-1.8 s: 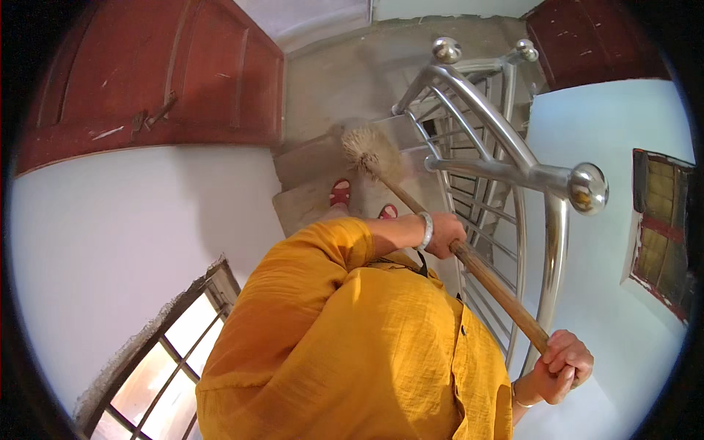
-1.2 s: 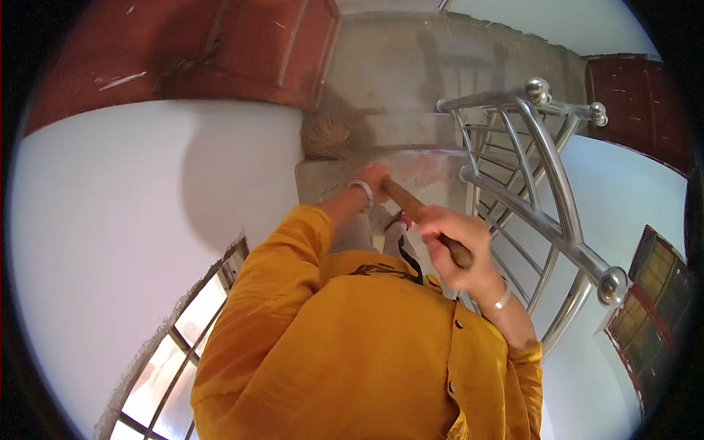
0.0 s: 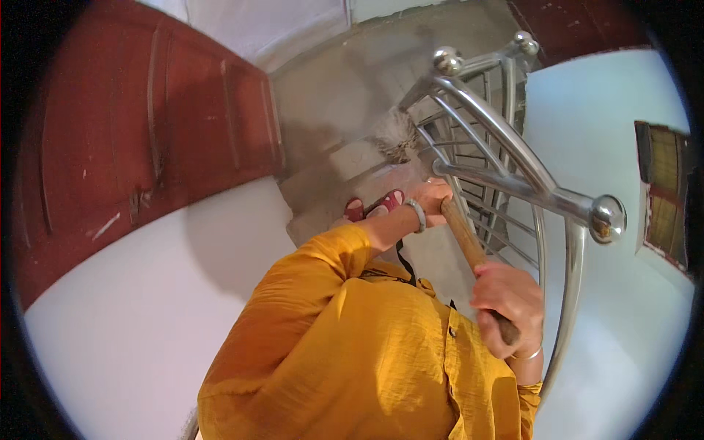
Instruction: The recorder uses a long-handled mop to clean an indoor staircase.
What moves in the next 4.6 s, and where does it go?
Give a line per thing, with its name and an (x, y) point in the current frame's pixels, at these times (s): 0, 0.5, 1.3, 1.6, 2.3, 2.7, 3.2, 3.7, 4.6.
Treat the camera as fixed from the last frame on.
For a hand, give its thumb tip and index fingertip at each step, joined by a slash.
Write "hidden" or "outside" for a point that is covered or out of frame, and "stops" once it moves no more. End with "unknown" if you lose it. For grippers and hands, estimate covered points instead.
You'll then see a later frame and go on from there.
wooden-handled string mop: (453, 214) (459, 217) (413, 237) (401, 224) (418, 219) (431, 221) (423, 202) (441, 196) (427, 219)
left hand: (454, 209)/(447, 202) (439, 211)/(435, 205) (394, 243)/(403, 244) (387, 226)/(395, 225) (399, 223)/(408, 225) (411, 222)/(423, 228) (420, 213)/(427, 208) (437, 208)/(445, 202) (415, 225)/(426, 226)
right hand: (490, 307)/(483, 302) (515, 273)/(512, 270) (488, 404)/(487, 399) (444, 333)/(444, 332) (501, 328)/(499, 320) (493, 348)/(500, 342) (505, 331)/(515, 322) (512, 298)/(507, 297) (482, 350)/(485, 339)

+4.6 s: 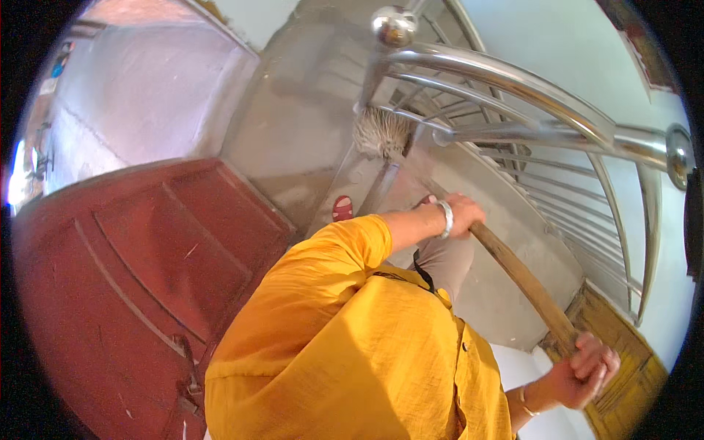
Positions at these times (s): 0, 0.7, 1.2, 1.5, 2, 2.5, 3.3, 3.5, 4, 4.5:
wooden-handled string mop: (483, 234) (346, 217) (336, 178) (300, 209) (279, 162) (275, 114) (280, 79) (276, 74) (273, 89) (288, 85)
left hand: (464, 231)/(476, 225) (357, 212)/(349, 209) (366, 156)/(357, 155) (323, 196)/(313, 195) (302, 161)/(292, 157) (290, 123)/(283, 117) (318, 85)/(314, 75) (320, 84)/(315, 73) (316, 107)/(315, 96) (332, 110)/(335, 97)
right hand: (604, 367)/(604, 356) (373, 242)/(363, 242) (372, 289)/(355, 296) (326, 232)/(312, 228) (282, 150)/(272, 151) (295, 103)/(286, 102) (261, 99)/(268, 100) (249, 83)/(266, 92) (241, 68)/(236, 67) (223, 68)/(243, 62)

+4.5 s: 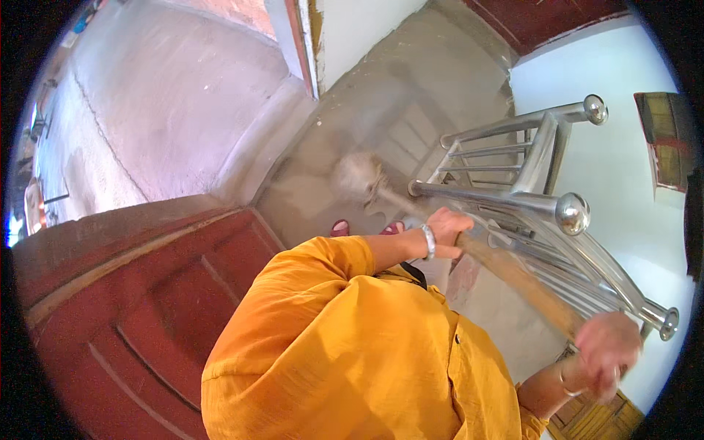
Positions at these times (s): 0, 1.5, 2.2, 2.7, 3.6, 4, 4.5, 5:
wooden-handled string mop: (473, 245) (486, 77) (516, 135) (466, 243) (484, 158) (472, 171) (459, 164) (450, 172)
left hand: (460, 243)/(467, 231) (461, 112)/(465, 104) (481, 161)/(495, 155) (406, 255)/(416, 254) (429, 174)/(441, 181) (419, 181)/(425, 187) (428, 162)/(428, 166) (424, 166)/(425, 171)
right hand: (598, 385)/(599, 374) (602, 93)/(598, 91) (629, 247)/(623, 233) (582, 410)/(578, 407) (585, 220)/(569, 233) (575, 274)/(559, 272) (488, 290)/(489, 275) (450, 310)/(447, 294)

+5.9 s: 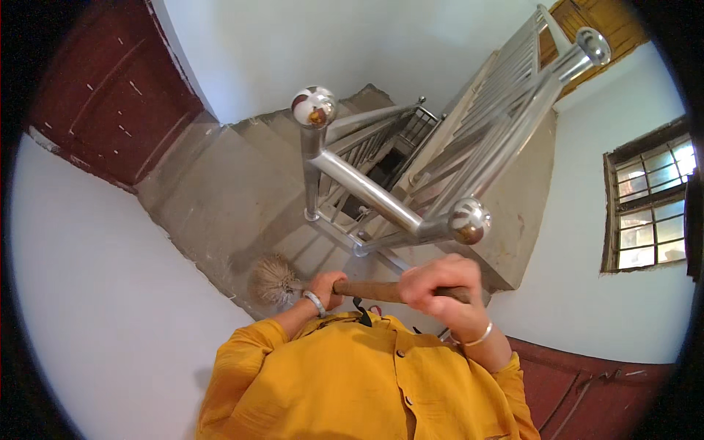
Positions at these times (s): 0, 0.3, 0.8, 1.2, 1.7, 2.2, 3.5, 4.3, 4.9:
wooden-handled string mop: (352, 288) (317, 243) (310, 262) (294, 243) (254, 253) (195, 228) (171, 130) (190, 94) (213, 114)
left hand: (345, 292)/(346, 278) (328, 237)/(328, 226) (329, 265)/(319, 255) (310, 232)/(301, 223) (279, 247)/(271, 243) (240, 230)/(232, 228) (210, 152)/(206, 147) (235, 118)/(233, 109) (253, 148)/(254, 135)
right hand: (434, 288)/(411, 281) (346, 332)/(340, 323) (403, 225)/(402, 240) (371, 298)/(356, 294) (268, 239)/(272, 247) (136, 174)/(155, 181) (151, 69)/(149, 69) (134, 67)/(139, 69) (174, 61)/(174, 64)

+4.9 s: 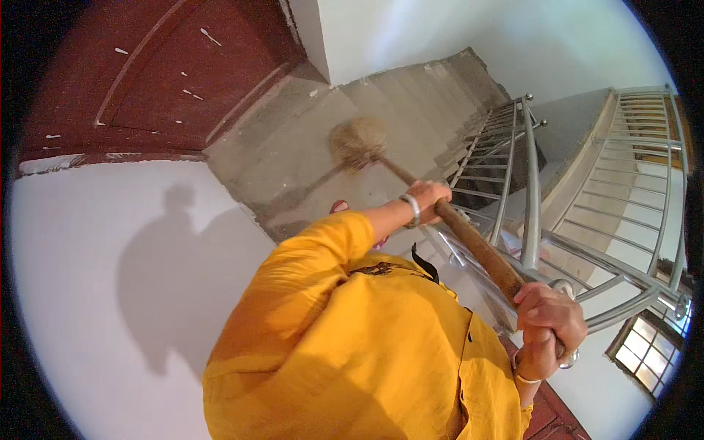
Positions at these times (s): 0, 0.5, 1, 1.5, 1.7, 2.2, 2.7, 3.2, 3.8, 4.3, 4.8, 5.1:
wooden-handled string mop: (449, 216) (438, 240) (490, 253) (489, 288) (503, 279) (470, 219) (466, 167) (491, 144) (460, 125) (470, 121) (476, 159) (487, 153)
left hand: (442, 213)/(448, 199) (418, 239)/(424, 229) (472, 243)/(481, 233) (454, 281)/(464, 273) (474, 271)/(484, 263) (430, 224)/(444, 209) (431, 190)/(442, 182) (451, 163)/(467, 157) (433, 160)/(438, 153) (437, 153)/(439, 142) (444, 183)/(458, 180) (442, 178)/(452, 176)
right hand: (542, 321)/(536, 319) (570, 336)/(558, 329) (530, 376)/(535, 365) (577, 383)/(571, 375) (556, 393)/(555, 382) (587, 331)/(576, 325) (598, 235)/(580, 226) (574, 210)/(578, 196) (498, 94)/(498, 88) (537, 117)/(534, 113) (498, 140)/(497, 134) (568, 163)/(559, 167)

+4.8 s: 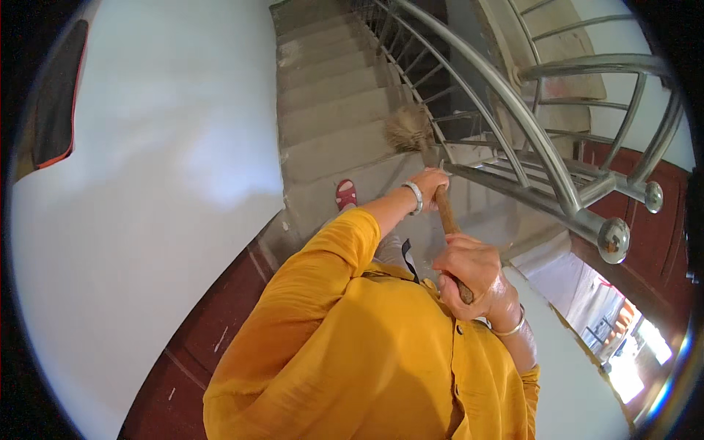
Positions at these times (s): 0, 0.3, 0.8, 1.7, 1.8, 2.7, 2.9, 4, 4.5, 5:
wooden-handled string mop: (443, 201) (450, 218) (405, 214) (486, 195) (495, 194) (494, 201) (469, 191) (426, 159) (424, 158) (425, 166)
left hand: (440, 201)/(444, 188) (438, 221)/(441, 210) (395, 218)/(397, 211) (456, 192)/(462, 184) (466, 191)/(469, 182) (457, 208)/(468, 198) (432, 200)/(447, 197) (403, 167)/(411, 167) (395, 169)/(408, 170) (409, 177)/(418, 173)
right hand: (455, 275)/(448, 275) (538, 298)/(531, 294) (511, 273)/(502, 260) (567, 259)/(560, 249) (584, 267)/(575, 252) (567, 251)/(560, 251) (557, 265)/(559, 258) (461, 240)/(459, 239) (436, 251)/(430, 249) (431, 257)/(427, 258)

